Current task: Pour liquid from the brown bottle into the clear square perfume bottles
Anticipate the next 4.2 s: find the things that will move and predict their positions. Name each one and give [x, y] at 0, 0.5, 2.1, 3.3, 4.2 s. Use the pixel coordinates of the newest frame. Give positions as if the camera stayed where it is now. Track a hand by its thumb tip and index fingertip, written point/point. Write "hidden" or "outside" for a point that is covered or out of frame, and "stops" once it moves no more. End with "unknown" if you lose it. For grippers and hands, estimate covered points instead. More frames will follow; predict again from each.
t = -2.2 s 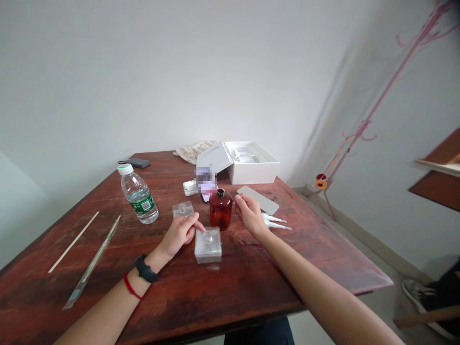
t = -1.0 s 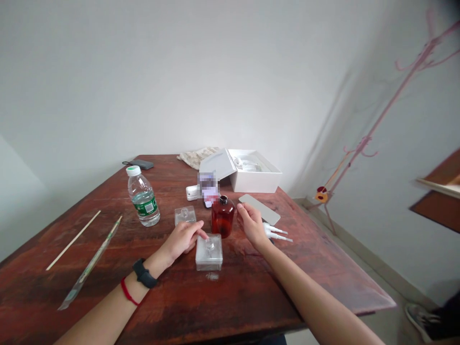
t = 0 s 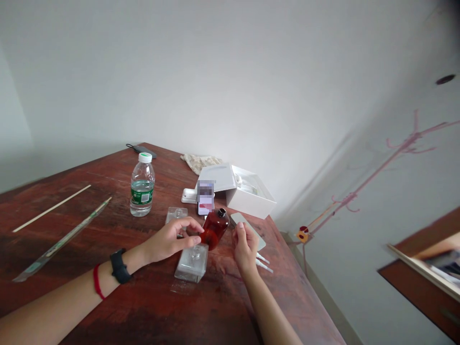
left hand: [200, 240]/[202, 235] [196, 267]/[199, 248] [198, 261]/[203, 254] [197, 261]/[201, 254] [197, 260]/[197, 253]

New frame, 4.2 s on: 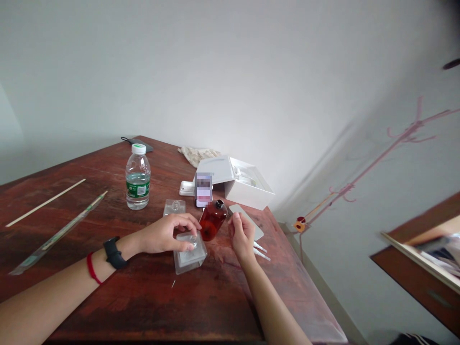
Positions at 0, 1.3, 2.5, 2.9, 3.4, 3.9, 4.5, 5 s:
clear square perfume bottle: [190, 253] [187, 241] [192, 246] [195, 240] [199, 237] [207, 232] [210, 230] [207, 235]
left hand: [195, 250]/[195, 243] [192, 234]/[193, 227] [191, 224]/[199, 220] [181, 200]/[196, 205] [187, 217]/[203, 216] [196, 228]/[211, 214] [195, 239]/[203, 215] [192, 240]/[201, 210]
right hand: [235, 213]/[232, 229] [191, 280]/[200, 213] [192, 273]/[193, 231] [196, 266]/[196, 227] [199, 262]/[200, 225] [208, 253]/[207, 220] [212, 251]/[210, 217] [208, 258]/[205, 221]

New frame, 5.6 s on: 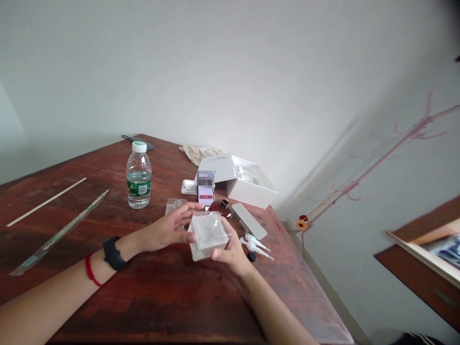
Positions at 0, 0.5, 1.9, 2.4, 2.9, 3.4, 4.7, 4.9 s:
clear square perfume bottle: [208, 235] [209, 235] [202, 240] [198, 243] [198, 236] [199, 239] [249, 214] [258, 209]
left hand: [197, 238]/[204, 210] [187, 204]/[202, 212] [178, 261]/[203, 198] [195, 275]/[204, 202] [201, 259]/[198, 196] [204, 264]/[200, 199] [205, 231]/[204, 208] [204, 233]/[204, 210]
right hand: [211, 260]/[207, 222] [214, 260]/[208, 220] [207, 267]/[202, 224] [202, 274]/[194, 227] [184, 284]/[199, 217] [186, 296]/[200, 220] [252, 235]/[246, 200] [263, 225]/[253, 196]

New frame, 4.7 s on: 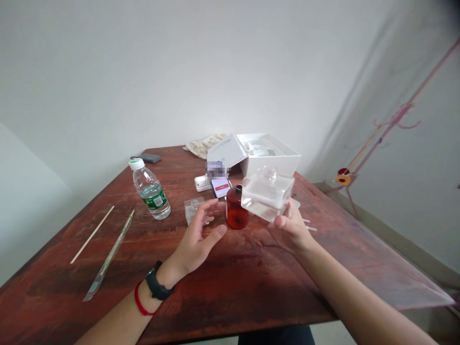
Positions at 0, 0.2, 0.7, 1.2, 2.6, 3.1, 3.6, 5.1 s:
clear square perfume bottle: [267, 195] [275, 186] [279, 179] [281, 177] hidden [256, 201] hidden [253, 205]
brown bottle: [236, 208] [236, 208] [236, 208] [241, 203] [206, 228] [204, 228] [207, 221] [208, 227]
left hand: [225, 226]/[219, 202] [227, 227]/[220, 204] [232, 235]/[221, 204] [252, 219]/[228, 186] [219, 266]/[222, 223] [218, 259]/[220, 217] [219, 253]/[211, 209] [218, 241]/[211, 203]
right hand: [275, 219]/[260, 179] [285, 204]/[266, 172] [297, 181]/[278, 170] [303, 177]/[275, 171] unknown

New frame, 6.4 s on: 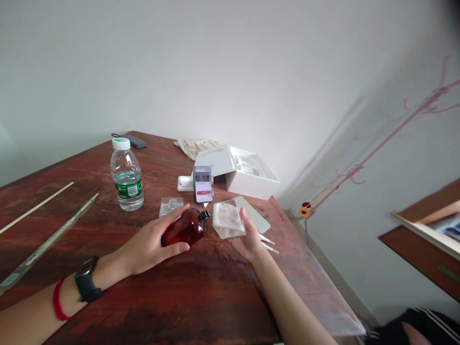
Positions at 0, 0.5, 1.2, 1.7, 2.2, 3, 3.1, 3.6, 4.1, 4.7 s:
right hand: [241, 208]/[226, 209] [236, 212]/[223, 210] [233, 215]/[222, 212] [230, 218]/[222, 213] [231, 218]/[227, 212] [231, 215]/[227, 212] [231, 216]/[227, 212] [231, 215]/[221, 210] [231, 214]/[219, 221] [234, 215]/[229, 210]

